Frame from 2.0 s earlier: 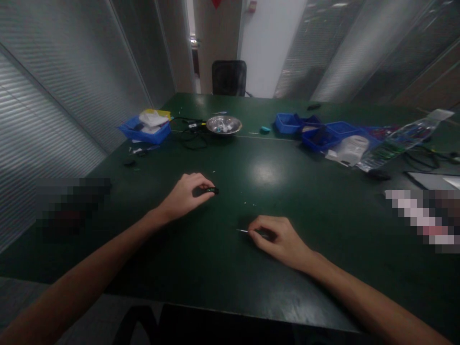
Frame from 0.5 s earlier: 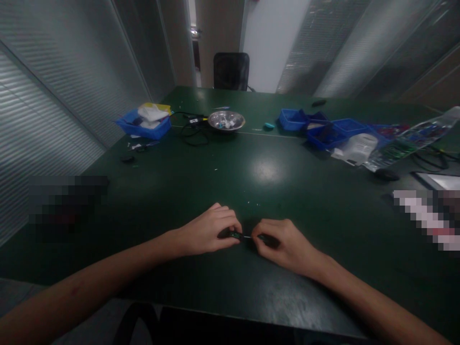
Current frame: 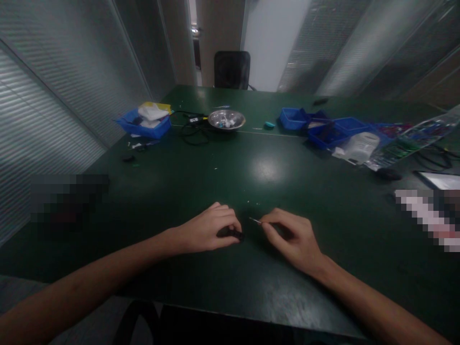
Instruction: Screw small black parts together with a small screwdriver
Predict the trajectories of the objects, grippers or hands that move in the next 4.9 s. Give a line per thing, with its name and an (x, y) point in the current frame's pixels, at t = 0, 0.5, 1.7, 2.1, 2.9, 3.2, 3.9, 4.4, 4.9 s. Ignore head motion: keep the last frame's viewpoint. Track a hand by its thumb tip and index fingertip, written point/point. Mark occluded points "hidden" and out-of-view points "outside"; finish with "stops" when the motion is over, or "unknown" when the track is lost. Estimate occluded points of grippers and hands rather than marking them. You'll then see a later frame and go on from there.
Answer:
small black plastic housing with circuit board: (234, 234) (211, 203) (155, 159) stops
left hand: (248, 250)/(250, 243) (221, 213)/(227, 208) (163, 170)/(157, 171) (162, 164)/(159, 162) (157, 162)/(157, 156) (158, 162)/(158, 156) (169, 164)/(169, 160) stops

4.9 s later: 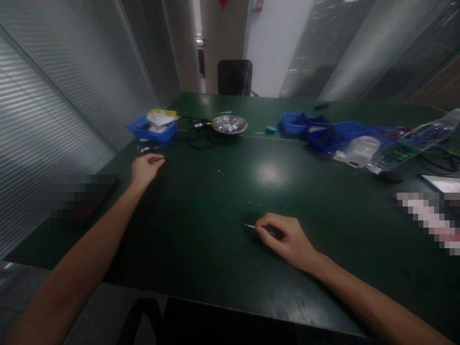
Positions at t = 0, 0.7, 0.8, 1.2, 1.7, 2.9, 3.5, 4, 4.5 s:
small black plastic housing with circuit board: (162, 161) (162, 161) (162, 161) (170, 161) (229, 211) (232, 227) (231, 228) (231, 227) (215, 220)
left hand: (175, 167)/(174, 164) (175, 167)/(172, 164) (175, 167)/(173, 164) (183, 167)/(182, 164) (241, 221)/(245, 217) (246, 240)/(249, 235) (247, 241)/(248, 236) (248, 241)/(249, 236) (224, 230)/(230, 230)

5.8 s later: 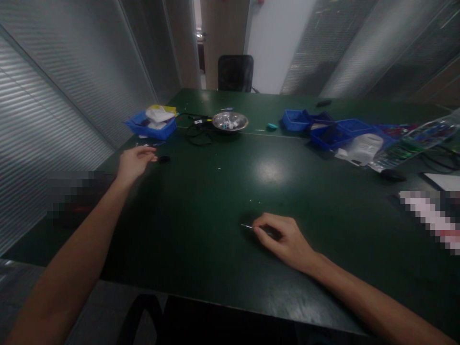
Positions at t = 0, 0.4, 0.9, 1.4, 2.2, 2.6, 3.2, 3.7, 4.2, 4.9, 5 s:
small black plastic housing with circuit board: (164, 159) (164, 159) (164, 159) (164, 159) (163, 158) (163, 158) (162, 158) (208, 181) (230, 225) (232, 229) (232, 229)
left hand: (165, 161)/(165, 156) (165, 159)/(167, 158) (165, 161)/(164, 156) (168, 161)/(165, 157) (176, 164)/(175, 162) (176, 165)/(174, 162) (176, 165)/(174, 162) (222, 192)/(224, 187) (245, 240)/(246, 234) (247, 244)/(248, 239) (246, 243)/(248, 238)

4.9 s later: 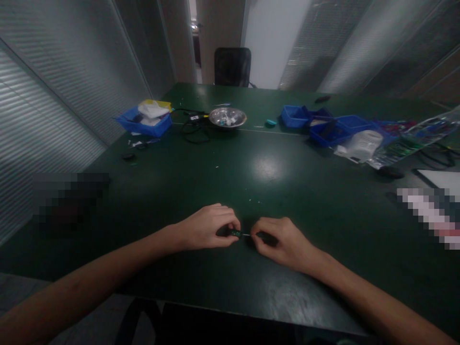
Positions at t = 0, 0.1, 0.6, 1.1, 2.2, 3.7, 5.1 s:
small black plastic housing with circuit board: (231, 232) (232, 232) (230, 230) (216, 219) (158, 158) stops
left hand: (248, 247)/(249, 242) (247, 247)/(248, 241) (248, 248)/(248, 241) (225, 228)/(234, 229) (167, 171)/(160, 171) (168, 160)/(166, 154) (171, 160)/(170, 160)

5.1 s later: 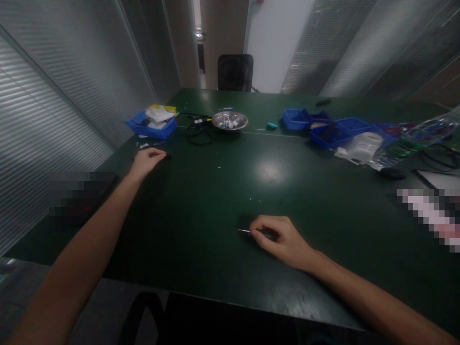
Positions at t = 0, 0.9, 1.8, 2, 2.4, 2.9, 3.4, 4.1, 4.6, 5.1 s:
small screwdriver: (261, 232) (261, 232) (270, 238) (269, 238) (266, 239) (267, 238) (267, 240) (268, 225) stops
small black plastic housing with circuit board: (165, 156) (164, 157) (239, 235) (239, 236) (240, 236) (241, 237) (239, 236) (238, 235) (217, 202) (160, 158)
left hand: (176, 161)/(175, 161) (178, 165)/(179, 163) (252, 250)/(254, 242) (252, 249)/(254, 241) (253, 249)/(255, 242) (253, 250)/(257, 242) (253, 248)/(255, 243) (253, 250)/(254, 244) (227, 213)/(233, 210) (178, 167)/(177, 164)
right hand: (265, 238)/(263, 244) (264, 238)/(263, 244) (276, 246)/(275, 249) (277, 247)/(274, 249) (276, 246)/(273, 249) (273, 244)/(271, 249) (273, 245)/(271, 249) (272, 230)/(270, 233) stops

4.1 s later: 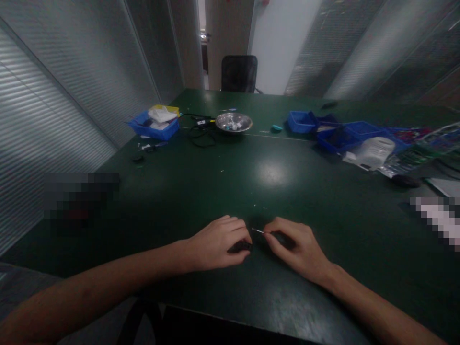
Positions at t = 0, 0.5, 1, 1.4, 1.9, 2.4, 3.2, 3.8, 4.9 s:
small screwdriver: (275, 236) (274, 236) (273, 238) (274, 239) (273, 239) (273, 239) (273, 239) (273, 240) (270, 243)
small black plastic housing with circuit board: (242, 245) (220, 209) (162, 160) (162, 161) (162, 161) (162, 161) (160, 159) (159, 159) (238, 235)
left hand: (259, 262)/(259, 255) (231, 220)/(237, 216) (180, 170)/(179, 166) (169, 169)/(163, 171) (166, 164)/(163, 164) (167, 163)/(165, 159) (176, 165)/(174, 162) (175, 166)/(172, 163) (252, 250)/(255, 244)
right hand: (280, 241)/(277, 244) (280, 242)/(276, 246) (279, 245)/(275, 248) (278, 246)/(276, 249) (279, 246)/(276, 249) (279, 246)/(276, 249) (278, 247)/(276, 250) (278, 247)/(276, 250) (276, 250)/(273, 253)

